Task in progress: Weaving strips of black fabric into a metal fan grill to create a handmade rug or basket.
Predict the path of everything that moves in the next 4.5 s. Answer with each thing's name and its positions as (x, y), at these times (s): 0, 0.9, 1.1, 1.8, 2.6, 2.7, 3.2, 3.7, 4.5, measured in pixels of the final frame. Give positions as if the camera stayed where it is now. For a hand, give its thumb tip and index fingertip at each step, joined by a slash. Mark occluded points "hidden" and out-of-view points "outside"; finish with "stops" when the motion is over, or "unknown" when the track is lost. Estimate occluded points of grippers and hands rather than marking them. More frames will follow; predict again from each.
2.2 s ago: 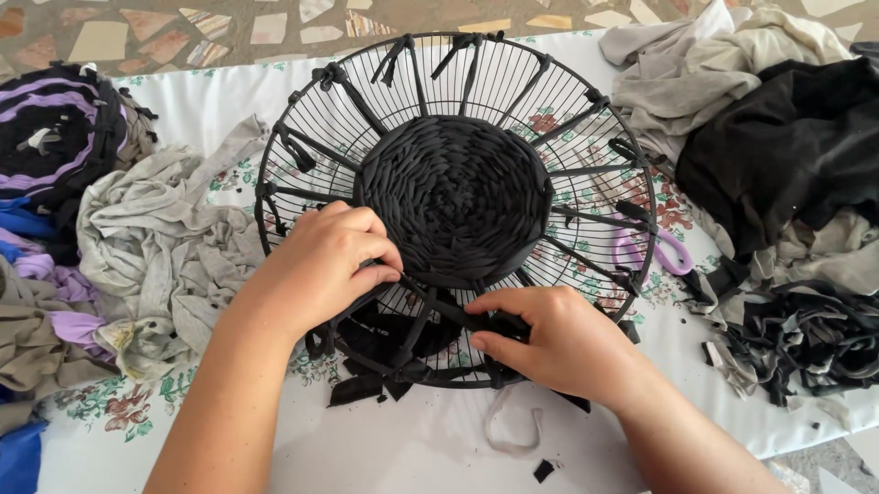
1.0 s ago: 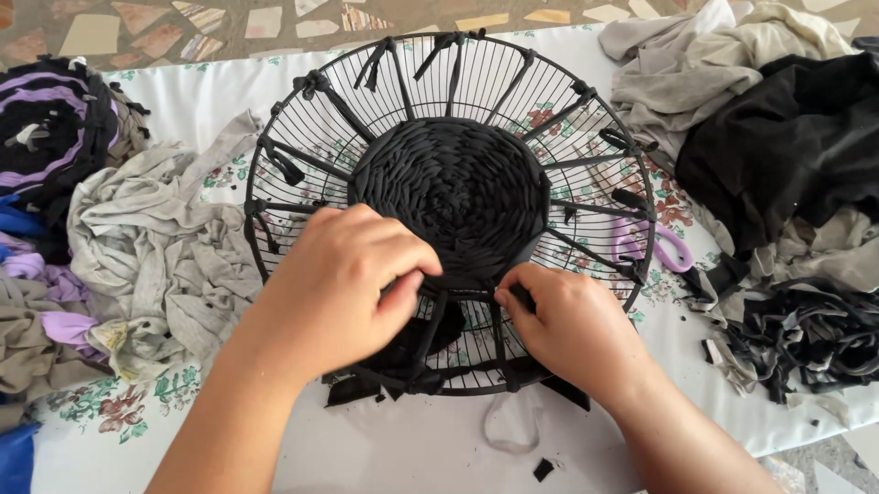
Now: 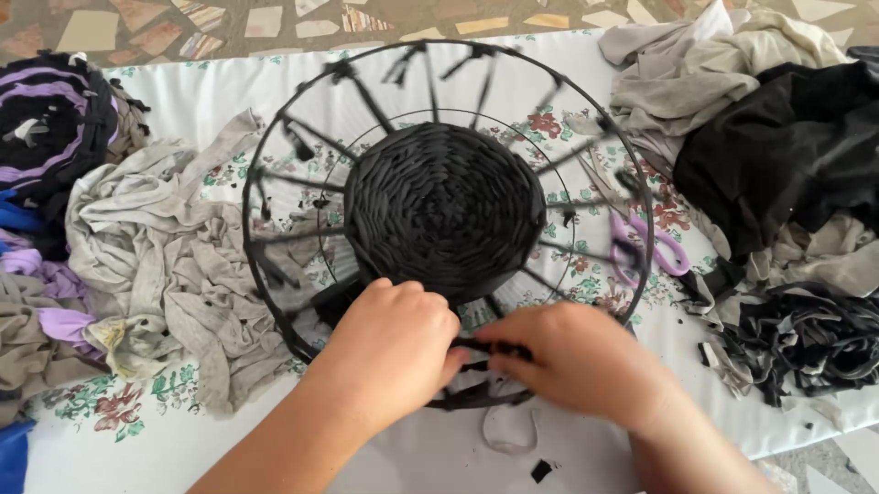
round metal fan grill with black woven center: (445, 215) (459, 215) (460, 212) (452, 214) (444, 195) (447, 188) (452, 189) (450, 189) (446, 195)
short black fabric weaving strip: (474, 346) (505, 337) (506, 338) (504, 304) (522, 323) (524, 320) (484, 331) (482, 325) (504, 272)
left hand: (464, 356)/(432, 352) (483, 360)/(479, 360) (480, 359)/(479, 347) (468, 305)/(485, 263) (487, 326)/(500, 299) (493, 330)/(496, 315) (346, 176)/(337, 185) (322, 153)/(302, 114) (506, 282)/(503, 267)
right hand: (497, 366)/(482, 340) (525, 352)/(496, 321) (520, 347)/(504, 326) (531, 311)/(525, 295) (522, 339)/(512, 332) (526, 337)/(516, 332) (516, 352)/(512, 346) (514, 341)/(514, 336) (535, 259)/(529, 237)

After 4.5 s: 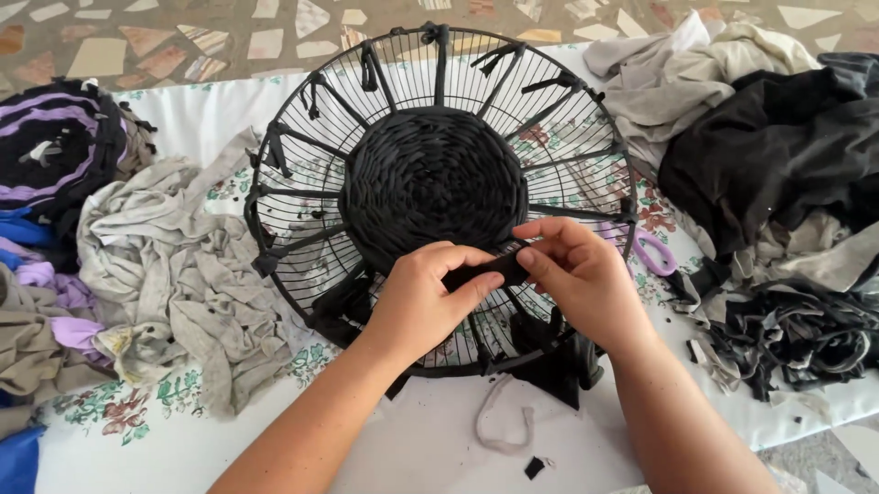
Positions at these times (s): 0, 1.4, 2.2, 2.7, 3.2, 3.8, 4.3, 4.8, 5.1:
scissors with purple handles: (629, 237) (629, 237) (626, 250) (726, 154) (476, 285) (475, 285) (474, 286) (485, 281) (524, 243)
short black fabric weaving strip: (494, 269) (496, 272) (450, 239) (425, 215) (402, 201) (423, 219) (418, 217) (437, 221) (430, 224)
left hand: (496, 278)/(493, 264) (493, 280)/(493, 274) (450, 248)/(441, 238) (426, 229)/(409, 208) (395, 208)/(375, 204) (417, 222)/(393, 217) (407, 213)/(383, 202) (428, 224)/(402, 205) (443, 233)/(417, 206)
right hand: (524, 256)/(518, 235) (519, 276)/(507, 257) (633, 262)/(648, 256) (694, 217)/(673, 212) (490, 351)/(497, 332) (484, 353)/(498, 335) (478, 346)/(495, 335) (486, 346)/(494, 331) (511, 314)/(511, 302)

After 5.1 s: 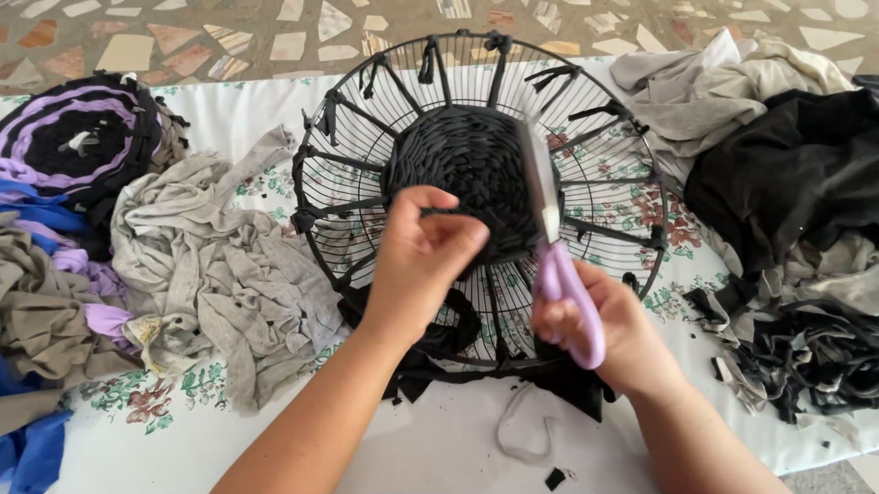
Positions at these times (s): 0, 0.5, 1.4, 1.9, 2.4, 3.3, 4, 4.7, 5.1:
scissors with purple handles: (552, 242) (600, 221) (612, 219) (617, 208) (587, 235) (500, 255) (498, 256) (512, 198) (482, 209)
short black fabric weaving strip: (460, 220) (536, 286) (519, 260) (538, 275) (532, 281) (445, 218) (441, 219) (455, 218) (461, 234)
long black fabric strip: (573, 384) (573, 384) (573, 384) (573, 384) (573, 384) (573, 384) (573, 384) (573, 384) (584, 370)
left hand: (473, 228)/(448, 201) (530, 294)/(507, 261) (502, 253)/(479, 235) (522, 280)/(494, 247) (527, 283)/(500, 249) (453, 211)/(402, 188) (453, 215)/(400, 198) (456, 222)/(423, 204) (463, 239)/(436, 219)
right hand: (536, 311)/(535, 301) (546, 293)/(562, 260) (559, 288)/(569, 261) (563, 274)/(568, 256) (541, 296)/(562, 268) (495, 321)/(529, 281) (493, 313)/(534, 291) (545, 261)/(545, 218) (573, 347)/(556, 333)

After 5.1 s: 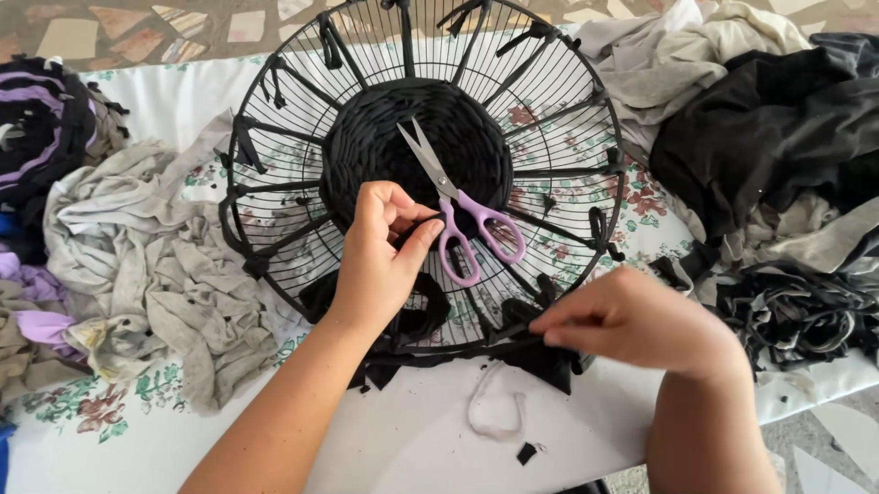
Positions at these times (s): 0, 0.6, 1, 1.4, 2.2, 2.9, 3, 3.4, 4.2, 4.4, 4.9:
short black fabric weaving strip: (431, 221) (408, 204) (405, 199) (395, 193) (402, 199) (393, 194) (395, 200) (443, 275) (442, 268) (438, 263) (447, 273)
long black fabric strip: (538, 351) (571, 308) (626, 332) (622, 347) (570, 324) (584, 335) (581, 334) (496, 280) (506, 292) (500, 287) (499, 289)
left hand: (434, 226)/(405, 207) (406, 202)/(388, 192) (403, 199)/(387, 187) (393, 194)/(378, 181) (404, 208)/(383, 189) (393, 204)/(375, 186) (395, 209)/(380, 191) (494, 307)/(487, 251) (491, 283)/(488, 243) (479, 258)/(480, 254) (497, 276)/(494, 257)
right hand: (549, 330)/(532, 316) (619, 288)/(613, 282) (751, 268)/(730, 273) (633, 239)/(644, 211) (595, 300)/(584, 288) (597, 311)/(579, 295) (625, 319)/(593, 306) (541, 253)/(512, 234) (529, 261)/(523, 249) (519, 265)/(523, 242) (529, 237)/(518, 255)

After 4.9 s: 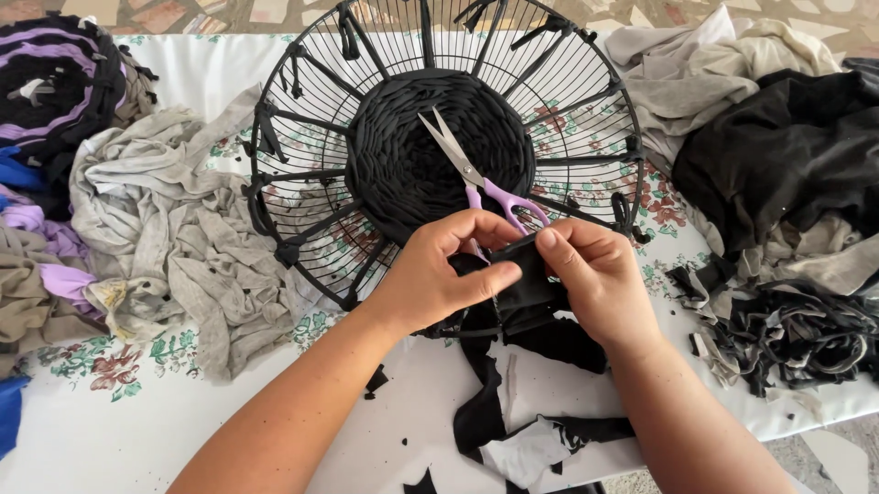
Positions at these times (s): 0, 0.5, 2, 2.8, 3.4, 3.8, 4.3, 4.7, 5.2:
scissors with purple handles: (477, 180) (477, 180) (477, 180) (477, 180) (477, 180) (487, 200) (487, 232) stops
short black fabric weaving strip: (464, 263) (461, 250) (463, 250) (468, 257) (453, 249) hidden hidden hidden hidden
long black fabric strip: (527, 279) (518, 274) (518, 279) (514, 283) (498, 294) (478, 281) (475, 272) stops
left hand: (514, 270)/(511, 251) (496, 235)/(499, 251) (501, 245)/(499, 237) (510, 256)/(513, 248) (494, 240)/(500, 238) (460, 213)/(466, 210) (410, 186)/(416, 180) (425, 193)/(436, 194) (432, 197)/(443, 202)
right hand: (547, 235)/(534, 253) (548, 236)/(537, 261) (522, 255)/(527, 246) (527, 257)/(528, 235) (539, 234)/(532, 217) (515, 255)/(523, 233) (512, 301)/(535, 243) (509, 298)/(535, 242) (498, 306)/(530, 248)

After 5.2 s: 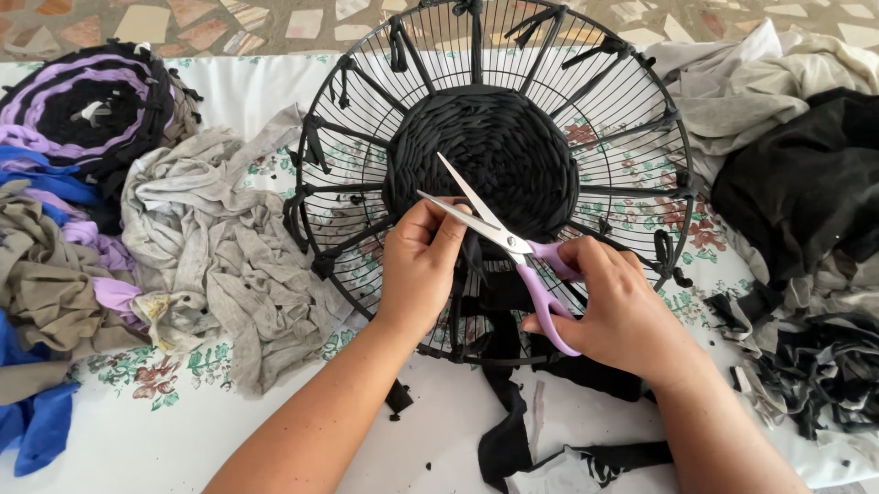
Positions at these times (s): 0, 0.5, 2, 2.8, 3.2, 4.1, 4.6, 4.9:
scissors with purple handles: (518, 248) (525, 248) (765, 149) (648, 249) stops
long black fabric strip: (500, 285) (505, 291) (515, 288) (520, 274) (540, 251) (550, 245) (554, 242) (535, 245)
left hand: (462, 211)/(472, 216) (475, 217)/(481, 216) (476, 222)/(482, 210) (491, 235)/(503, 214) (470, 238)/(484, 194) (503, 245)/(484, 195) (509, 248)/(492, 198) (499, 239)/(480, 201)
right hand: (527, 322)/(561, 263) (529, 321)/(559, 265) (699, 199)/(744, 215) (534, 233)/(525, 226) (511, 257)/(513, 253) (521, 248)/(519, 238) (539, 243)/(539, 231) (548, 242)/(550, 238)

